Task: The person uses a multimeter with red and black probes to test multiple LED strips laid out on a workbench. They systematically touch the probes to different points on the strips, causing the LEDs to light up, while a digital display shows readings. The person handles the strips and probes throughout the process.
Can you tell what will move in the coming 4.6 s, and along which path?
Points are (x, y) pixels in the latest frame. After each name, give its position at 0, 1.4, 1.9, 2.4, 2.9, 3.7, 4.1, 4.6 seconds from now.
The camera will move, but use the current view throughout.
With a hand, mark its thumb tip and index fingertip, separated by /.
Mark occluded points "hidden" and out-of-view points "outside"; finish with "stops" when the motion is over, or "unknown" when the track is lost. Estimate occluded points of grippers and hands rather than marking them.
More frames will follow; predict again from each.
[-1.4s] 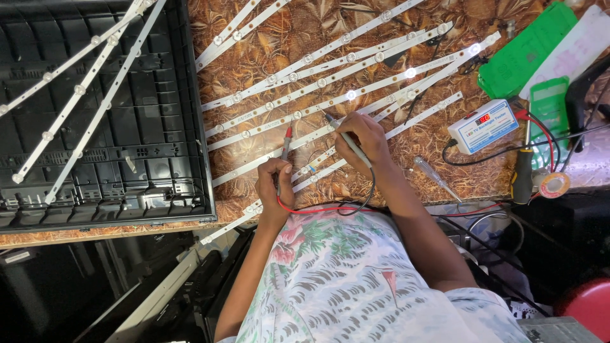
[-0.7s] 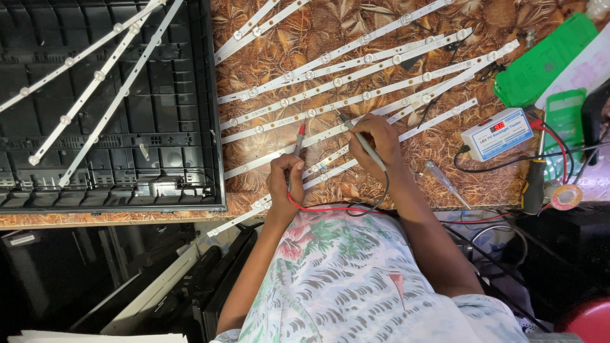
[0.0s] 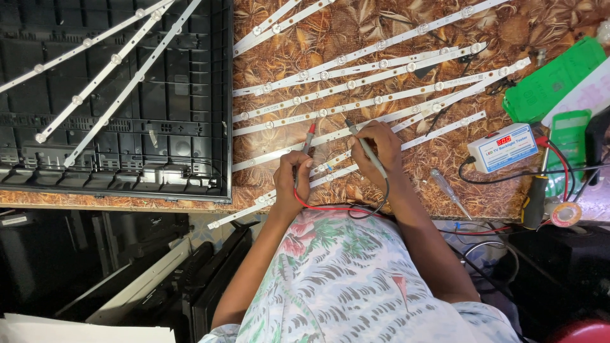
black-tipped test probe: (367, 150) (389, 142) stops
right hand: (353, 135)/(357, 135) (385, 122)/(385, 127) stops

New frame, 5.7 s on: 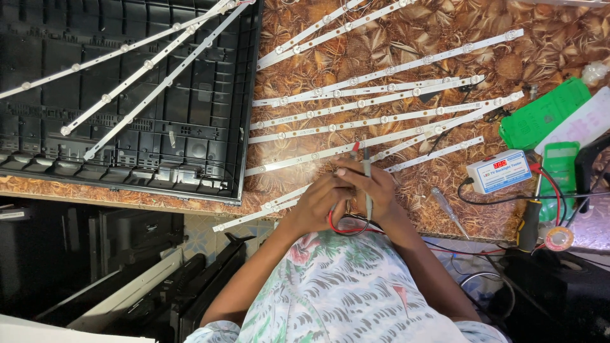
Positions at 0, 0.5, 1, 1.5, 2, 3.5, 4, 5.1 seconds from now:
red-tipped test probe: (351, 160) (382, 162) (400, 161) (393, 161) (392, 159) (370, 157) (334, 163) (276, 162)
black-tipped test probe: (368, 181) (402, 178) (422, 175) (413, 174) (414, 170) (391, 164) (372, 171) (353, 157)
white LED strip: (385, 119) (385, 119) (386, 130) stops
white LED strip: (361, 104) (361, 104) (361, 104) (368, 100) (380, 112) stops
left hand: (347, 195)/(351, 196) (331, 166)/(343, 149) (336, 166)/(333, 147) (359, 145)/(355, 117) (365, 156)/(366, 127) (367, 187)/(370, 168) (342, 178)/(338, 170) (281, 169)/(278, 166)
right hand: (358, 182)/(342, 169) (383, 166)/(382, 156) (403, 163)/(411, 153) (396, 162)/(399, 154) (395, 158)/(398, 150) (374, 159)/(372, 147) (353, 162)/(351, 149) (345, 147)/(347, 145)

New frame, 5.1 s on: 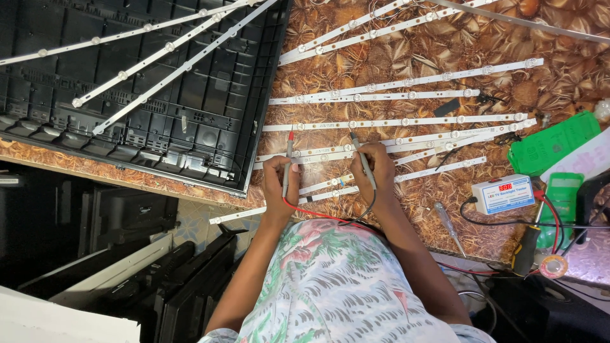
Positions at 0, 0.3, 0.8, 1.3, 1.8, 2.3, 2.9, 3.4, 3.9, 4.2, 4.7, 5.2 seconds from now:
right hand: (357, 152)/(360, 149) (357, 152)/(359, 151) (356, 153)/(357, 153) (356, 154)/(358, 153) (357, 154)/(358, 153) (356, 154)/(358, 153) (357, 154)/(358, 154) (357, 154)/(359, 152) (356, 153)/(358, 152) (355, 154)/(358, 153) (357, 153)/(358, 151) (367, 151)/(370, 142)

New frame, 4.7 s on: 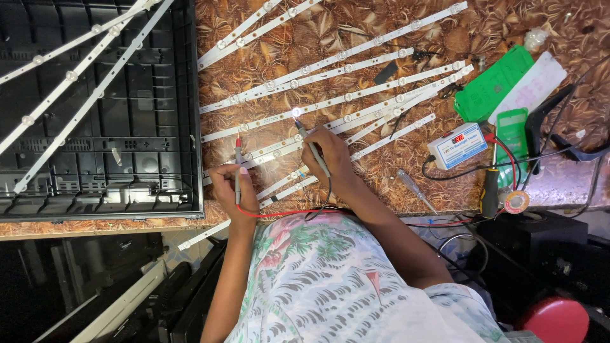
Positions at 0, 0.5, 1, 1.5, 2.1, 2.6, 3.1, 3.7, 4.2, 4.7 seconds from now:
red-tipped test probe: (238, 164) (236, 164) (239, 164) (241, 166) (242, 165) (243, 166) (244, 167) (245, 166) (246, 163) (251, 162)
black-tipped test probe: (314, 150) (323, 144) (303, 135) (303, 83) (312, 88) (315, 87) (331, 86) (336, 84) (332, 85) (331, 85)
white LED strip: (340, 99) (340, 99) (338, 109) (338, 117) stops
white LED strip with black marks: (315, 78) (315, 78) (315, 78) (313, 79) (319, 91) (317, 89) (331, 93) stops
left hand: (241, 170)/(238, 169) (238, 170)/(235, 168) (244, 170)/(241, 164) (247, 172)/(244, 165) (246, 172)/(245, 165) (247, 173)/(245, 166) (248, 173)/(247, 166) (249, 172)/(247, 165) (252, 171)/(249, 164) (254, 170)/(252, 162)
right hand: (303, 142)/(304, 140) (313, 138)/(313, 128) (298, 137)/(287, 115) (292, 91)/(286, 76) (302, 105)/(293, 97) (304, 99)/(297, 93) (319, 96)/(310, 92) (336, 102)/(317, 96) (331, 104)/(312, 101) (329, 99)/(313, 97)

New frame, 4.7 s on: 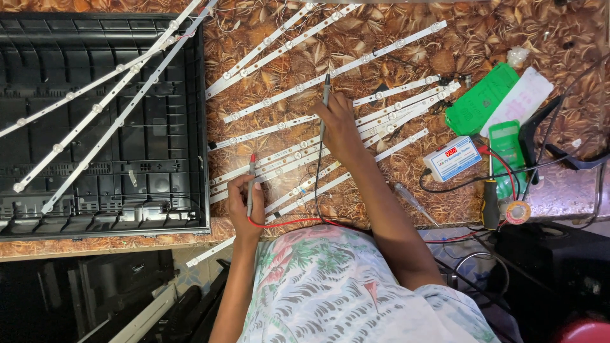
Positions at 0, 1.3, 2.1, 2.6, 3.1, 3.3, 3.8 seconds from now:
red-tipped test probe: (252, 177) (248, 181) (264, 170) (270, 161) (260, 166) (269, 173) (275, 164)
black-tipped test probe: (325, 105) (342, 99) (322, 128) (331, 130) (293, 160) (283, 167) (263, 168)
left hand: (255, 185)/(253, 178) (251, 187)/(250, 180) (269, 177)/(269, 168) (274, 165)/(274, 157) (277, 180)/(265, 164) (286, 192)/(279, 172) (289, 193)/(288, 177)
right hand: (324, 117)/(308, 116) (339, 116)/(324, 110) (311, 120)/(302, 113) (318, 121)/(318, 122) (291, 154)/(282, 148) (288, 174)/(272, 155) (304, 176)/(280, 163)

